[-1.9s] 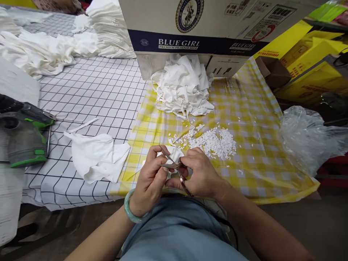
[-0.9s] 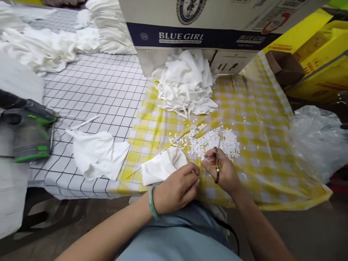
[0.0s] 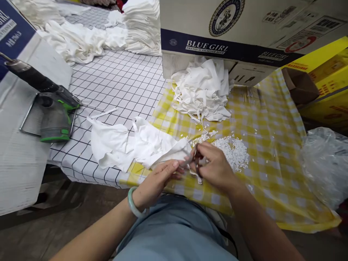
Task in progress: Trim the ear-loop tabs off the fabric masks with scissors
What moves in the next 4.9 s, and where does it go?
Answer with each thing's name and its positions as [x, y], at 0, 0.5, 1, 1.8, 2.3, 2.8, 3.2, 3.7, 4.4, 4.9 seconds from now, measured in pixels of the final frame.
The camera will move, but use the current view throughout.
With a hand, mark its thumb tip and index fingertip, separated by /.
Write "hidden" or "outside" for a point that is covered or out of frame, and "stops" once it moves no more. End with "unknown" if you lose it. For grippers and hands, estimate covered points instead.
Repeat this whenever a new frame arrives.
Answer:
metal scissors: [196, 159] [181, 173] [178, 164] [137, 130] [180, 164] [185, 168] [186, 168] [219, 170] [207, 115] [210, 90]
white fabric mask: [159, 146] [160, 150] [152, 152] [148, 172] [153, 158] [156, 158] [157, 157] [174, 158] [188, 109] [204, 107]
left hand: [181, 164]/[187, 170] [165, 175]/[163, 186] [156, 180]/[163, 181] [129, 154]/[142, 165] [165, 154]/[171, 168] [174, 161]/[180, 176] [176, 161]/[181, 175] [213, 165]/[212, 177] [181, 114]/[182, 115] [214, 99]/[213, 97]
right hand: [192, 160]/[194, 162] [186, 177]/[187, 181] [162, 175]/[161, 166] [127, 150]/[135, 154] [165, 180]/[184, 174] [173, 181]/[193, 180] [175, 180]/[195, 180] [211, 173]/[221, 186] [196, 124]/[200, 119] [209, 92]/[207, 103]

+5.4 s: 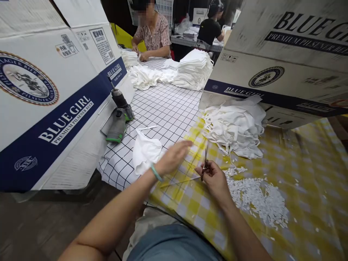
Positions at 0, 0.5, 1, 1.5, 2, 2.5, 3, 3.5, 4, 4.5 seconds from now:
metal scissors: [206, 161] [212, 167] [203, 175] [204, 175] [219, 161] [207, 170] [216, 181] [219, 204] [221, 205] [239, 214]
white fabric mask: [147, 153] [167, 151] [187, 167] [183, 167] [191, 191] [191, 197] [194, 199] [188, 187] [185, 183] [185, 186]
left hand: [185, 147]/[191, 144] [173, 138]/[171, 142] [187, 167]/[183, 174] [191, 187]/[194, 190] [186, 177]/[190, 180] [190, 177]/[194, 190] [198, 175]/[203, 188] [214, 191]/[217, 206] [216, 195]/[219, 208] [239, 200]/[240, 215]
right hand: [196, 167]/[201, 166] [194, 167]/[206, 162] [187, 180]/[196, 171] [199, 181]/[199, 173] [204, 172]/[205, 168] [195, 181]/[196, 174] [200, 188]/[205, 187] [208, 221]/[225, 222] [208, 220]/[227, 223] [228, 219]/[249, 237]

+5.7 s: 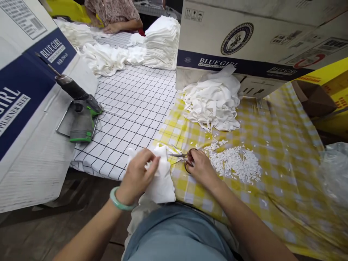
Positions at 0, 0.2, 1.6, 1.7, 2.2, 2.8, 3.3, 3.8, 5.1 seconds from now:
metal scissors: [184, 157] [204, 185] [204, 164] [204, 162] [206, 182] [207, 178] [208, 177] [230, 176] [213, 186]
white fabric mask: [158, 178] [161, 184] [187, 183] [186, 183] [195, 179] [206, 174] [207, 175] [198, 177] [165, 170]
left hand: [161, 158]/[158, 164] [164, 149]/[171, 147] [192, 152]/[199, 169] [188, 151]/[195, 168] [192, 153]/[196, 169] [201, 167]/[207, 182] [202, 170]/[208, 181] [223, 165]/[222, 178] [148, 163]/[146, 163]
right hand: [190, 161]/[190, 160] [192, 192]/[196, 189] [191, 165]/[196, 162] [194, 161]/[198, 160] [191, 179]/[200, 178] [195, 188]/[213, 190] [196, 187]/[216, 192] [222, 179]/[234, 193] [198, 162]/[193, 160]

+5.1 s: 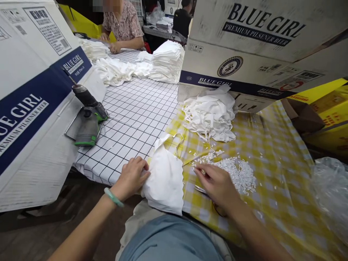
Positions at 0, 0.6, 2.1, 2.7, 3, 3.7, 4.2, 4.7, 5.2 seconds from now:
white fabric mask: [164, 178] [164, 99] [158, 133] [159, 133] [163, 135] stops
right hand: [195, 170]/[191, 168] [220, 55]/[199, 72] [185, 136]/[185, 137] [182, 129]/[185, 130] [191, 128]/[192, 124] [191, 155]/[189, 155] [185, 152]/[183, 150] [194, 129]/[190, 132] [191, 108]/[188, 118]

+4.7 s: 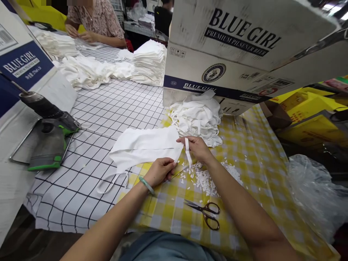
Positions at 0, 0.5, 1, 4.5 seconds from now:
white fabric mask: [147, 147] [146, 146] [138, 148] [145, 112]
left hand: [179, 163]/[174, 170] [178, 164]/[176, 170] [103, 184]/[103, 180] [143, 110]/[138, 106]
right hand: [181, 139]/[177, 142] [177, 117]/[174, 127] [149, 146]/[150, 144] [179, 136]/[175, 133]

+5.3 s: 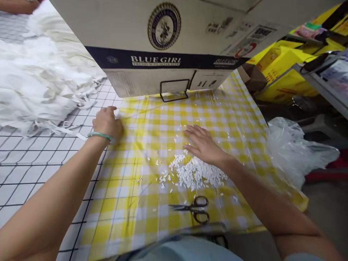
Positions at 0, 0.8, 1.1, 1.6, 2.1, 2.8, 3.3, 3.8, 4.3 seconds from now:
metal scissors: [191, 208] [191, 208] [191, 208] [191, 208] [217, 214] [145, 216] [131, 205] [128, 201] [131, 180]
pile of small white trimmings: [198, 173] [198, 173] [217, 167] [208, 170] [217, 169] [218, 182] [218, 170] [218, 167] [218, 167]
left hand: [120, 118]/[116, 108] [140, 201]/[132, 179] [139, 202]/[129, 180] [144, 201]/[127, 178] [217, 165]/[208, 148] [158, 201]/[168, 195] [144, 191]/[144, 195] [140, 186]/[138, 192] [139, 159]/[137, 174]
right hand: [184, 145]/[182, 132] [140, 204]/[138, 179] [179, 172]/[181, 152] [197, 185]/[195, 172] [230, 211]/[224, 210] [163, 233]/[159, 206] [190, 177]/[193, 157] [149, 160]/[152, 143] [138, 139]/[143, 124]

